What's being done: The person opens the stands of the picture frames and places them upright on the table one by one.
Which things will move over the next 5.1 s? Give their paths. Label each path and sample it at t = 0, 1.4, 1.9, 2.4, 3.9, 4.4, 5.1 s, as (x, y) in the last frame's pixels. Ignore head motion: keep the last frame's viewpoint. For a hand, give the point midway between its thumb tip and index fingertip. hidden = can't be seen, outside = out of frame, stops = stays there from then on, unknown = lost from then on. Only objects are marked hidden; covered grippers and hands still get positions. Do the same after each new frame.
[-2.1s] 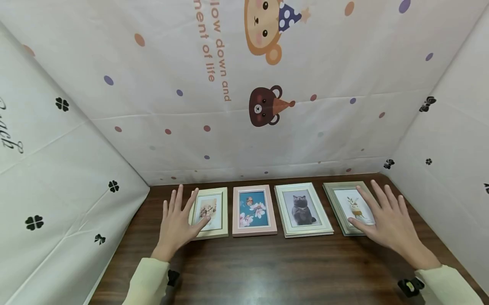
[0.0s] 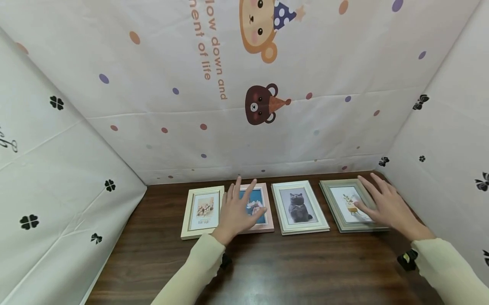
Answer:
gray-green picture frame with deer print: (350, 205) (350, 205) (350, 205) (350, 205) (354, 205) (354, 202) (356, 187)
left hand: (262, 196) (338, 191) (337, 195) (342, 210) (339, 213) (340, 212) (338, 192)
right hand: (362, 191) (371, 190) (376, 193) (378, 197) (378, 203) (378, 200) (382, 182)

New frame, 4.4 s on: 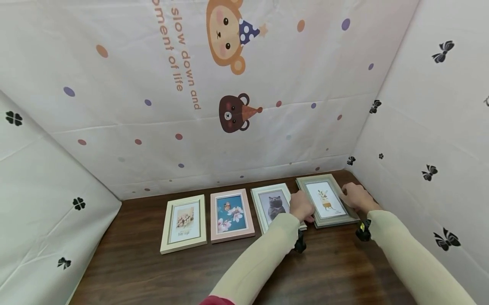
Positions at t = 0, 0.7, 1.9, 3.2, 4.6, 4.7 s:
gray-green picture frame with deer print: (325, 200) (326, 186) (330, 182) (327, 183) (325, 184) (324, 184)
left hand: (314, 210) (311, 191) (321, 192) stops
right hand: (347, 196) (348, 179) (350, 173) (344, 173) (310, 155) (309, 156)

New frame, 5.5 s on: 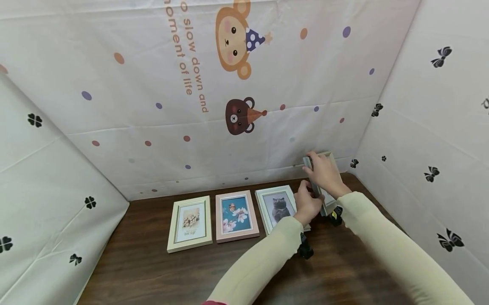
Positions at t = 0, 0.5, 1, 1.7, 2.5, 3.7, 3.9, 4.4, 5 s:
right hand: (308, 161) (308, 160) (309, 158) (318, 155) (330, 155) stops

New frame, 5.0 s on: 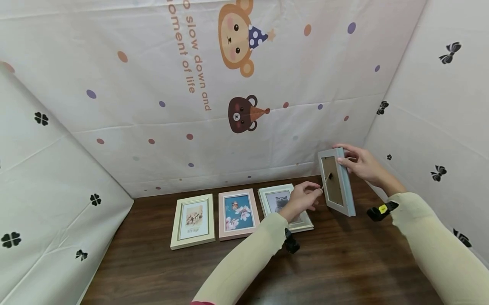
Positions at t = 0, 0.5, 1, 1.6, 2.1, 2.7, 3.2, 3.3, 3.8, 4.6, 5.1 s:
left hand: (325, 190) (336, 178) (342, 187) (337, 190) (330, 187) (325, 186) (323, 187) (323, 188) (320, 189) stops
right hand: (338, 153) (332, 151) (325, 154) (324, 156) (343, 150) (357, 168) (357, 170) (357, 171) (356, 175) stops

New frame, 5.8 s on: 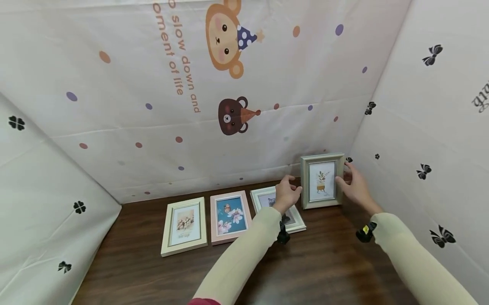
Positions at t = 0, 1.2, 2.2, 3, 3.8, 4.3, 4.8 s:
white picture frame with gray cat photo: (277, 209) (277, 209) (277, 209) (276, 211) (277, 211) (275, 202) (273, 185)
left hand: (300, 184) (247, 185) (261, 211) (261, 212) (262, 214) (258, 200) (257, 190)
right hand: (345, 169) (312, 182) (295, 204) (293, 211) (296, 212) (297, 201) (296, 183)

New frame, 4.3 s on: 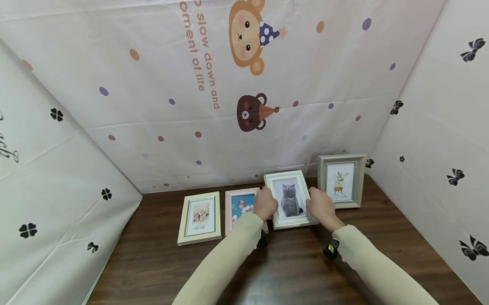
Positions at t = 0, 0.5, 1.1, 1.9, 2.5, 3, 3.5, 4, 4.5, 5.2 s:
white picture frame with gray cat photo: (290, 199) (288, 183) (285, 183) (286, 187) (288, 188) (287, 190) (286, 190) (286, 191) (287, 190) (290, 191)
left hand: (272, 197) (272, 186) (270, 186) (282, 195) stops
right hand: (312, 199) (312, 181) (306, 178) (302, 180) (304, 170) (283, 161) (272, 167) (272, 168) (275, 165) (286, 164)

